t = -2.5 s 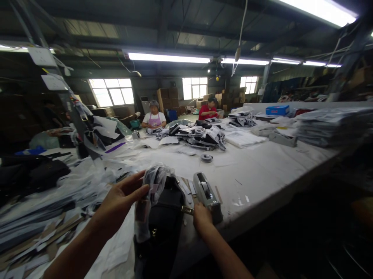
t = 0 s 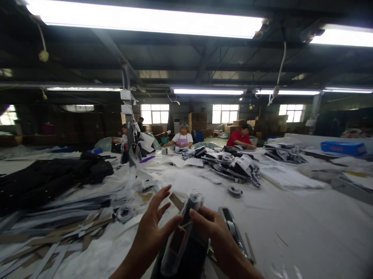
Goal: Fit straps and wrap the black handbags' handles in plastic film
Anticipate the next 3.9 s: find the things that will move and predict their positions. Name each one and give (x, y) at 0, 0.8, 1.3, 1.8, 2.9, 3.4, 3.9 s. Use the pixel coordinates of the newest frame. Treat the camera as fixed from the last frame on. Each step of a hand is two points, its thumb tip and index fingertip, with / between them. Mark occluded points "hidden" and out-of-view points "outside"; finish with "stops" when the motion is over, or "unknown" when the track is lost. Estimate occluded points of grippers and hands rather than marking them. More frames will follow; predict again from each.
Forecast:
black handbag with film-wrapped handle: (185, 252) (180, 253) (185, 254) (186, 257) (186, 255) (190, 248) (192, 241)
brown and white cardboard strip: (177, 202) (188, 228) (181, 221) (177, 224) (180, 221) (181, 223) (182, 225)
left hand: (182, 214)/(171, 189) (181, 216)/(180, 214) (182, 223)/(184, 215) (176, 227)/(180, 213) (184, 223)/(184, 214) unknown
right hand: (192, 210)/(183, 209) (195, 217)/(184, 213) (184, 220)/(183, 214) (182, 222)/(186, 225) (200, 224)/(198, 224) (241, 241)/(239, 248) (252, 252)/(249, 253)

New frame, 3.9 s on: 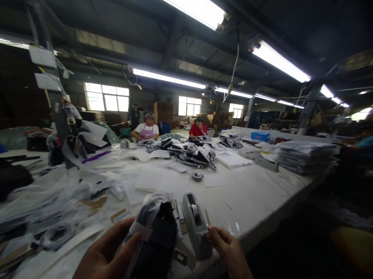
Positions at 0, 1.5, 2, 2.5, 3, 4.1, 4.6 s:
black handbag with film-wrapped handle: (155, 244) (153, 265) (157, 258) (160, 264) (151, 255) hidden (145, 250)
brown and white cardboard strip: (142, 230) (143, 237) (146, 237) (147, 235) (136, 211) (157, 194) (157, 194)
thin rubber band: hidden hidden hidden hidden hidden (108, 214) (104, 185)
left hand: (139, 229)/(139, 218) (144, 240)/(154, 228) (142, 238)/(146, 223) (147, 248)/(142, 213) outside/(126, 251) (113, 211)/(113, 207) (102, 179)/(106, 177)
right hand: (211, 228)/(208, 229) (146, 241)/(148, 248) (163, 227)/(167, 244) (151, 229)/(169, 197) (138, 196)/(158, 171) unknown

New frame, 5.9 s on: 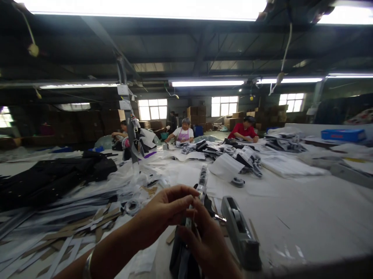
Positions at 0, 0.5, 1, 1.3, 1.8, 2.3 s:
black handbag with film-wrapped handle: (189, 244) (192, 237) stops
thin rubber band: (193, 209) (211, 221) (189, 209) (187, 212) (183, 213) (184, 218)
left hand: (194, 197)/(197, 195) (188, 200)/(190, 200) (199, 215)/(200, 207) (183, 205)/(185, 204) (182, 210)/(183, 203) (187, 218)/(187, 206)
right hand: (183, 227)/(187, 195) (213, 214)/(210, 220) (197, 206)/(193, 214) (199, 226)/(197, 211) (200, 245)/(195, 220) (203, 221)/(201, 222)

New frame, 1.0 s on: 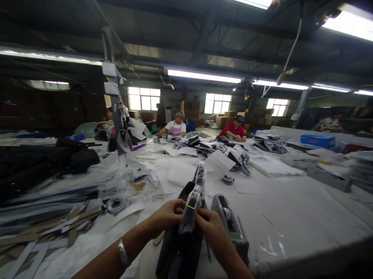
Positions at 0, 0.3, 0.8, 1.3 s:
thin rubber band: (182, 212) (179, 215) (175, 217) (176, 223)
left hand: (193, 219)/(194, 209) (176, 207)/(178, 205) (174, 214)/(176, 205) (181, 224)/(180, 208)
right hand: (191, 209)/(186, 217) (193, 231)/(191, 213) (193, 252)/(188, 224) (199, 228)/(196, 228)

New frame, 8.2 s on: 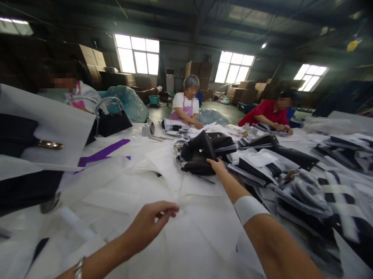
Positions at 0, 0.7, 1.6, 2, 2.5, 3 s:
black handbag with gold clasp: (198, 155) (202, 173) (203, 177) stops
left hand: (172, 212)/(180, 211) (206, 171)/(203, 169) (203, 176)/(203, 178) stops
right hand: (211, 156)/(214, 155) (214, 185)/(224, 175) (216, 189)/(224, 179) (217, 191)/(225, 180) (215, 192)/(224, 181) (215, 193)/(224, 182)

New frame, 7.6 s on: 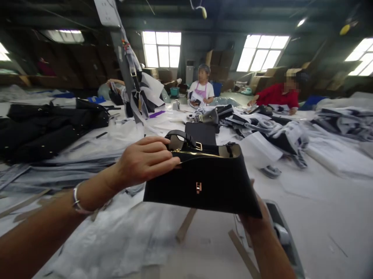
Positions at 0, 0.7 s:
black handbag with gold clasp: (201, 178) outside
left hand: (175, 165)/(178, 164) outside
right hand: (251, 182)/(230, 172) outside

